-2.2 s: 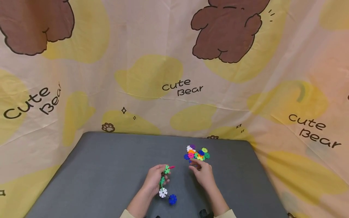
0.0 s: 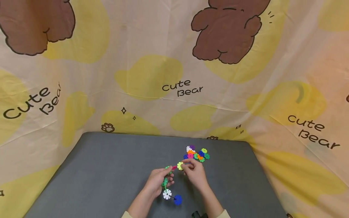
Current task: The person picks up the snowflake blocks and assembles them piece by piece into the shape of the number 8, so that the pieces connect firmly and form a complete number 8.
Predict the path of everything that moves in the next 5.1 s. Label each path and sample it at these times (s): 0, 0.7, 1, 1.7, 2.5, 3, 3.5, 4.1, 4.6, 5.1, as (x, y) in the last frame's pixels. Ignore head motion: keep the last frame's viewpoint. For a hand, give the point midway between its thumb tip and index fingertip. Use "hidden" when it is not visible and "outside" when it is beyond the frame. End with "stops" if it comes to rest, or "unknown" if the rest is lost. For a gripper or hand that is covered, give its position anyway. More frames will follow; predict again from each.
snowflake block chain: (165, 182) (165, 183) (165, 184) (179, 190) (174, 192) (170, 193) (170, 192) (164, 191) stops
pink snowflake block: (174, 168) (174, 169) (173, 169) (177, 175) (172, 174) (170, 175) stops
yellow snowflake block: (180, 166) (180, 167) (179, 168) (178, 170) (174, 168) (173, 169) stops
dark green snowflake block: (207, 156) (207, 156) (207, 156) (207, 156) (207, 156) (207, 156) (208, 158) (202, 161) (190, 165) (183, 168)
right hand: (179, 164) (179, 165) (177, 166) (177, 166) (192, 160) (207, 153) (206, 159) (201, 163) (189, 167) (182, 170)

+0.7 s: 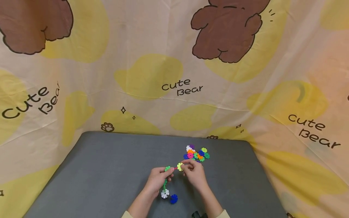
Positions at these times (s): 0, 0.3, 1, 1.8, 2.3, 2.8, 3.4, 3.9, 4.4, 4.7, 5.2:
snowflake block chain: (165, 183) (165, 184) (179, 190) (173, 191) (170, 192) (170, 192) (164, 190) stops
pink snowflake block: (174, 168) (173, 169) (177, 175) (172, 173) stops
yellow snowflake block: (180, 167) (179, 167) (178, 170) (174, 167) (173, 168) (173, 168) (173, 169) stops
dark green snowflake block: (207, 156) (207, 156) (207, 156) (207, 156) (207, 155) (208, 157) (202, 161) (190, 165) (183, 168) (181, 168) (181, 170)
right hand: (179, 165) (177, 166) (177, 165) (191, 159) (207, 153) (206, 158) (201, 163) (189, 166) (182, 169) (180, 170) (179, 171)

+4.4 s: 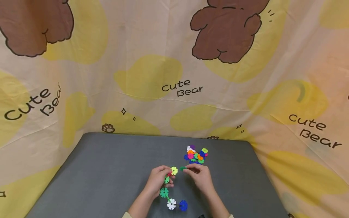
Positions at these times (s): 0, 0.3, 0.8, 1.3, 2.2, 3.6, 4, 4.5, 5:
yellow snowflake block: (174, 171) (175, 171) (175, 171) (174, 169) (167, 169) (167, 169) (167, 169) stops
dark green snowflake block: (183, 168) (181, 168) (181, 170) (180, 168) (173, 167) (173, 167) (173, 167) (175, 169) (175, 170)
yellow snowflake block: (205, 151) (205, 151) (205, 151) (205, 151) (204, 150) (201, 158) (194, 164) (184, 169) (180, 169)
right hand: (182, 169) (181, 170) (180, 171) (178, 170) (199, 153) (201, 157) (194, 163) (182, 167) (179, 167)

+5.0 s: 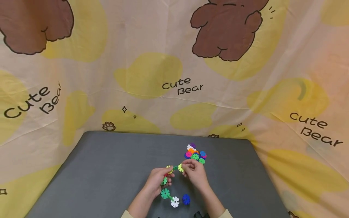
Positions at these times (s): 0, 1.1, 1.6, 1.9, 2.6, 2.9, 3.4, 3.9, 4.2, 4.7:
pink snowflake block: (166, 176) hidden hidden hidden (165, 183) stops
yellow snowflake block: (170, 170) (169, 169) (165, 177) (165, 177) (165, 177) (166, 177) (167, 177) (167, 179) (168, 178) (165, 177)
dark green snowflake block: (176, 168) hidden hidden hidden hidden hidden hidden hidden hidden (167, 171)
yellow snowflake block: (181, 168) (181, 168) (172, 168) (172, 168) (171, 167) (172, 168) (173, 168) (173, 170) (174, 168) (170, 166)
blue snowflake block: (196, 164) (196, 164) (196, 164) (194, 165) (187, 165) (181, 167) (179, 168) (179, 170) (179, 168) (176, 165)
right hand: (180, 165) (181, 164) (192, 162) (192, 166) (186, 167) (180, 168) (178, 171) (177, 172) (177, 170) (192, 159)

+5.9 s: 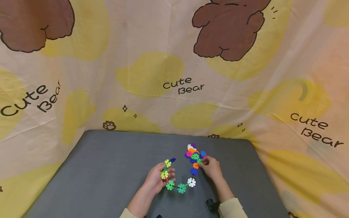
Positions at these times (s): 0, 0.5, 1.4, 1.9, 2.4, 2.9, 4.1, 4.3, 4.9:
snowflake block chain: (170, 185) (170, 184) (168, 188) (167, 190) (166, 190) (165, 190) (176, 198) (176, 199) (170, 201)
pink snowflake block: (167, 180) (167, 180) (166, 182) (165, 184) (165, 184) hidden (173, 194) (172, 194) (168, 196)
yellow snowflake block: (165, 174) (164, 174) (165, 176) (165, 176) (165, 178) (166, 179) (170, 189) (169, 189) (164, 189)
dark green snowflake block: (166, 169) (165, 169) (166, 170) hidden hidden hidden (171, 183) (169, 184) (166, 183)
yellow snowflake block: (168, 163) (167, 163) (168, 164) (170, 167) (169, 166) (170, 167) (172, 178) (170, 178) (167, 177)
blue snowflake block: (173, 160) (172, 160) (174, 162) (175, 165) (176, 166) (176, 167) (176, 173) (174, 173) (171, 172)
orange snowflake block: (196, 165) (198, 166) (198, 167) (187, 163) (181, 165) (181, 165) (179, 168) (177, 168) (175, 168)
left hand: (164, 163) (163, 163) (166, 164) (168, 166) (171, 167) (173, 169) (175, 169) (173, 169) (170, 169)
right hand: (199, 164) (199, 166) (198, 168) (186, 163) (180, 164) (180, 165) (182, 161) (193, 157) (199, 161)

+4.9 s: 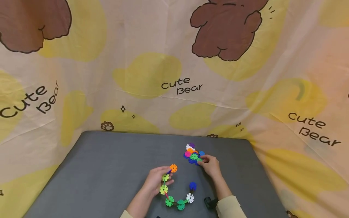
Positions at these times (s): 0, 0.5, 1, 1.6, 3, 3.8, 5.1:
light green snowflake block: (200, 160) (200, 160) (190, 161) (180, 167) (178, 168) (176, 168) (175, 167)
light green snowflake block: (194, 157) (194, 157) (194, 157) (194, 157) (194, 157) (194, 156) (187, 164)
right hand: (198, 160) (199, 162) (188, 163) (178, 168) (180, 167) (193, 157) (183, 164)

